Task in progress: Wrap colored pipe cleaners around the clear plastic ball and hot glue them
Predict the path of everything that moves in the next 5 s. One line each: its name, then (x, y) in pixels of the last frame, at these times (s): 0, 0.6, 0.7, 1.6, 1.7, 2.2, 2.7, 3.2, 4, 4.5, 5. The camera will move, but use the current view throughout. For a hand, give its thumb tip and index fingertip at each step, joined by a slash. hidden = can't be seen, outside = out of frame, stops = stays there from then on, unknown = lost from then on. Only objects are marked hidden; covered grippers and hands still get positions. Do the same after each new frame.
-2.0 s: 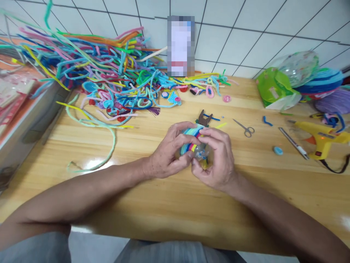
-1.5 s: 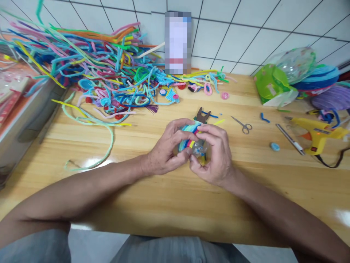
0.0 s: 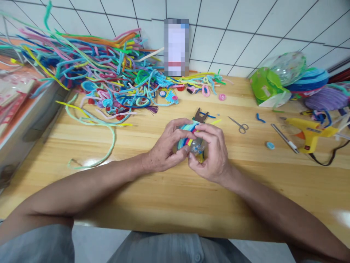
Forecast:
right hand: (188, 152)/(193, 133) (188, 152)/(192, 133) (188, 152)/(192, 134) (191, 156)/(189, 159) (199, 156)/(197, 158) (187, 158)/(197, 132) (187, 154)/(194, 131) stops

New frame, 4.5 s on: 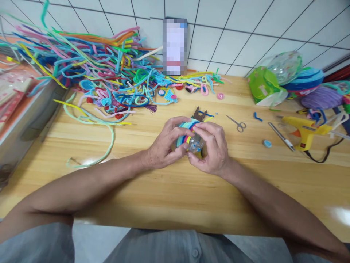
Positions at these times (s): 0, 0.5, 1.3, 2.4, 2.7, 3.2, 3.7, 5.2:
left hand: (188, 145)/(194, 135) (188, 145)/(194, 136) (190, 149)/(194, 135) (189, 148)/(196, 134) (188, 149)/(195, 135) (183, 140)/(187, 119) (188, 141)/(192, 118) (194, 143)/(198, 125)
right hand: (186, 151)/(192, 127) (186, 151)/(192, 127) (186, 151)/(192, 127) (186, 152)/(193, 127) (186, 152)/(193, 128) (184, 153)/(191, 130) (187, 151)/(185, 137) (202, 134)/(202, 135)

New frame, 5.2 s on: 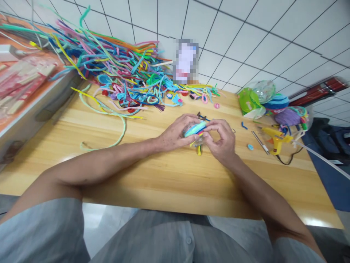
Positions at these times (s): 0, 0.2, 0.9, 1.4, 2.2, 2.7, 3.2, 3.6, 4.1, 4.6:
yellow hot glue gun: (277, 137) (277, 137) (277, 137) (280, 138) (232, 150) (221, 152) stops
right hand: (204, 132)/(204, 132) (203, 133)/(204, 132) (234, 127)/(238, 121) (270, 145)/(280, 151) (229, 151)/(227, 138) (221, 155)/(216, 143) (223, 152)/(217, 141) (221, 152)/(217, 143) (220, 153)/(216, 145) (217, 151)/(214, 150)

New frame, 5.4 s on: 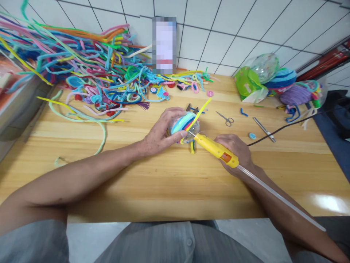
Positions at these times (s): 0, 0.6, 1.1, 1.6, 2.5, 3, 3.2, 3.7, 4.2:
yellow hot glue gun: (217, 150) (219, 147) (218, 147) (219, 147) (250, 129) (285, 123) stops
right hand: (212, 149)/(210, 146) (214, 148)/(211, 144) (215, 147)/(212, 144) (215, 147)/(212, 146) (238, 132)/(238, 127) (273, 127)/(273, 127) (272, 126)/(273, 126) (256, 142)/(255, 140) (197, 118)/(200, 115)

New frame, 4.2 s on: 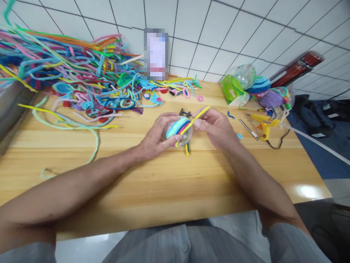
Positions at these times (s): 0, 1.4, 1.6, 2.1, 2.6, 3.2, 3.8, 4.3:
right hand: (191, 122)/(193, 119) (184, 127)/(188, 127) (184, 127)/(189, 127) (183, 128)/(188, 127) (182, 129)/(189, 127) (187, 125)/(193, 125) (187, 127)/(194, 126) (186, 127)/(192, 116)

